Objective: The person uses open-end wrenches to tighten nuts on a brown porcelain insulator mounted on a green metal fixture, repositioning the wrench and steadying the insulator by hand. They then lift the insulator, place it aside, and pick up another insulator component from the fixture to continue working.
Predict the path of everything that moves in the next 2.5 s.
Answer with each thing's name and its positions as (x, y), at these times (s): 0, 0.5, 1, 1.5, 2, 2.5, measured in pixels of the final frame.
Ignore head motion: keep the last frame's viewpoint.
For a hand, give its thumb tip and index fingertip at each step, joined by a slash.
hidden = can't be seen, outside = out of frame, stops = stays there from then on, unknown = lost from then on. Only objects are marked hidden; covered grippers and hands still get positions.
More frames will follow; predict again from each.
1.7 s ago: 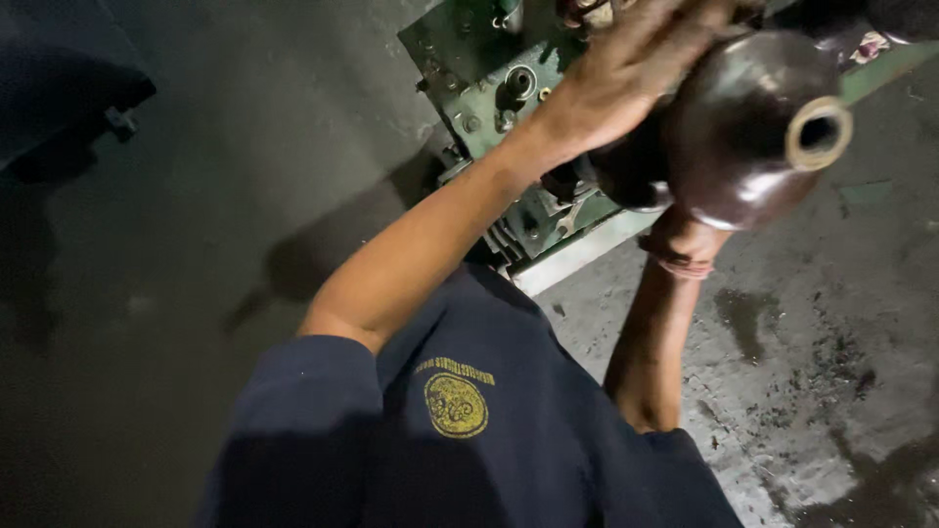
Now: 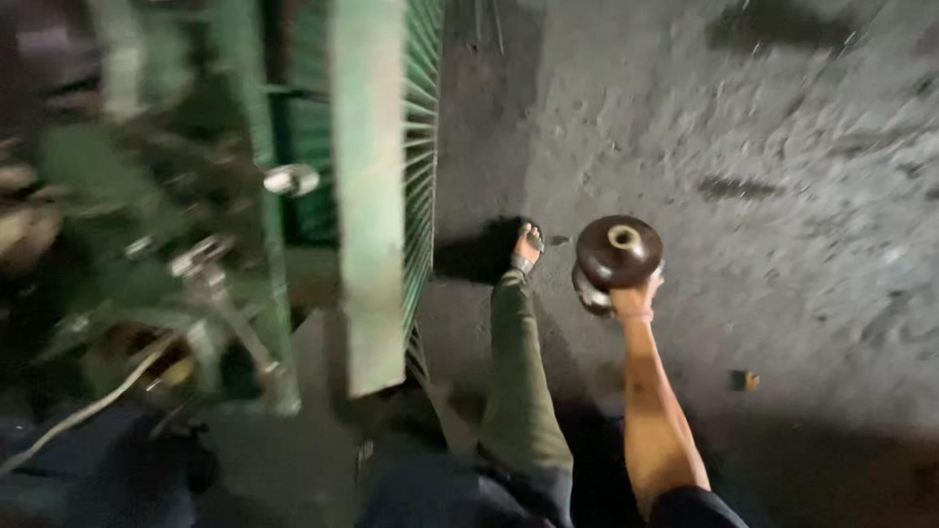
brown porcelain insulator: (613, 265) (599, 230) (603, 205) stops
right hand: (603, 242)/(633, 222) (576, 240)/(598, 185) (599, 293)/(611, 298) (544, 300)/(552, 293) (499, 350)/(514, 342) (508, 272)/(529, 259)

